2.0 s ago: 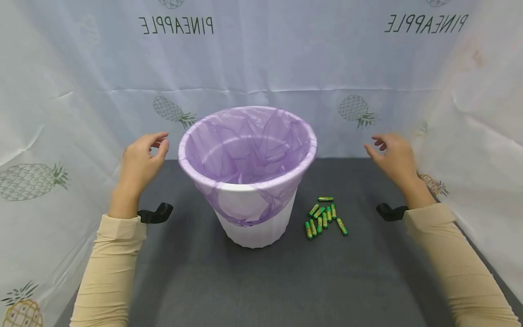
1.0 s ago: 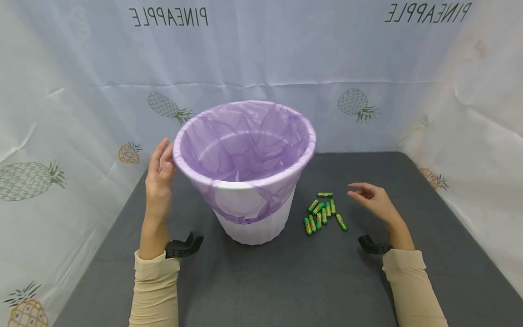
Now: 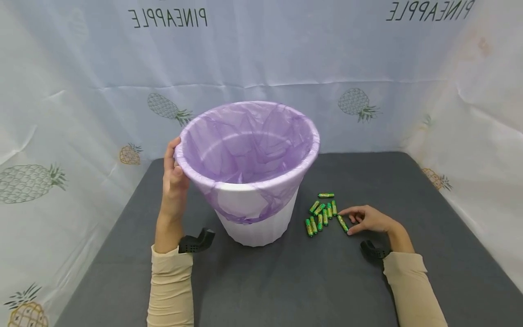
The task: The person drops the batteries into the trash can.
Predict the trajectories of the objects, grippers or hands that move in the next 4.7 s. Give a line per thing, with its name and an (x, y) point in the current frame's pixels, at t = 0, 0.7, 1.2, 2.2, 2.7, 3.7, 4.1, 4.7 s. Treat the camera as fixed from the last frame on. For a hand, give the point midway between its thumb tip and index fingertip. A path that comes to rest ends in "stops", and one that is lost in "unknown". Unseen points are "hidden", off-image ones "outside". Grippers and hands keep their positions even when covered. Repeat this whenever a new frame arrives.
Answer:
green and yellow battery: (343, 224) (343, 215) (345, 194) (340, 166) (342, 145) (320, 138) hidden hidden
left hand: (178, 151) (191, 155) (191, 158) stops
right hand: (346, 226) (345, 217) (347, 197) (346, 167) (347, 146) (324, 139) (331, 139) (332, 172)

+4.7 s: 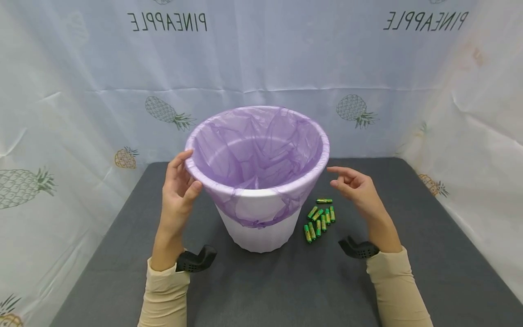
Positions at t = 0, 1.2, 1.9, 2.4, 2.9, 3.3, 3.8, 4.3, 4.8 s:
green and yellow battery: (332, 214) (332, 214) (332, 214) (332, 214) (333, 214) (333, 208) (332, 199) (331, 190) (327, 180)
left hand: (193, 166) (184, 166) (183, 160) stops
right hand: (332, 178) (338, 205) (335, 212) (334, 215) (334, 216) (335, 211) (334, 202) (333, 192) (329, 182)

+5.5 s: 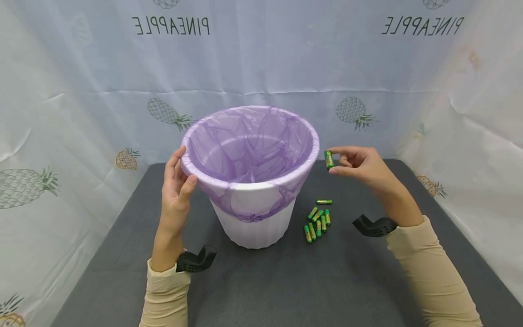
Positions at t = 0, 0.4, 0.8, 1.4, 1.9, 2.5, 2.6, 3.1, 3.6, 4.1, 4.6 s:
green and yellow battery: (329, 160) (332, 150) (328, 142) (315, 140) hidden hidden hidden hidden hidden hidden hidden
right hand: (330, 162) (333, 152) (329, 145) (316, 142) (312, 143) (326, 155) (327, 163) (327, 189) (327, 199) (330, 210) (329, 216)

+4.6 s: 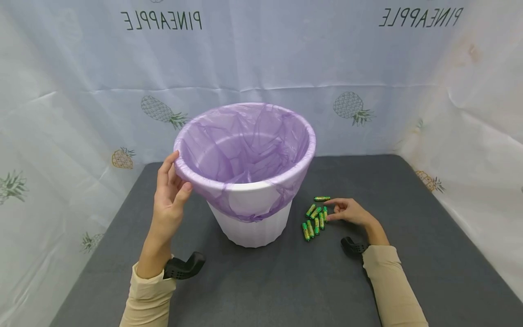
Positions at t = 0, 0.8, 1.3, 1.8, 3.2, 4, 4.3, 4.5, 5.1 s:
green and yellow battery: (325, 213) (326, 214) (326, 211) (324, 202) (321, 178) (325, 157) (324, 150) (322, 144) (308, 140)
right hand: (327, 213) (327, 217) (328, 213) (326, 203) (322, 179) (328, 157) (328, 149) (328, 144) (314, 138)

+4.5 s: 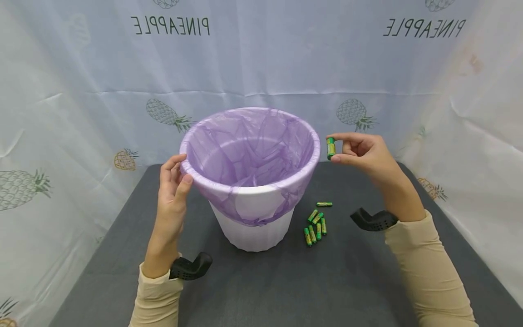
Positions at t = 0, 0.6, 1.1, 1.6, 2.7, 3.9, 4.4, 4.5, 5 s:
green and yellow battery: (331, 148) (317, 143) (312, 145) hidden hidden hidden hidden hidden hidden
right hand: (333, 149) (319, 143) (312, 145) (315, 145) (334, 163) (335, 194) (333, 197) stops

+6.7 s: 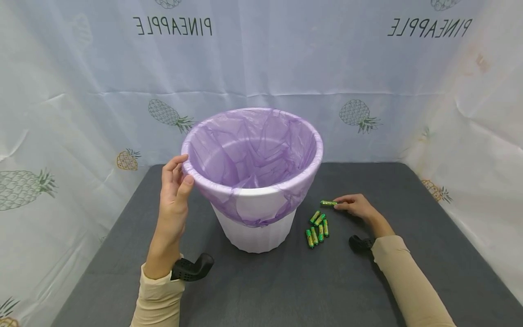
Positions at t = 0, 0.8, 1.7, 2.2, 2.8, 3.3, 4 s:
green and yellow battery: (328, 203) (330, 194) (330, 183) (332, 176) (336, 167) (339, 161) (341, 153)
right hand: (337, 205) (338, 196) (338, 187) (341, 181) (348, 173) (350, 167) (354, 158)

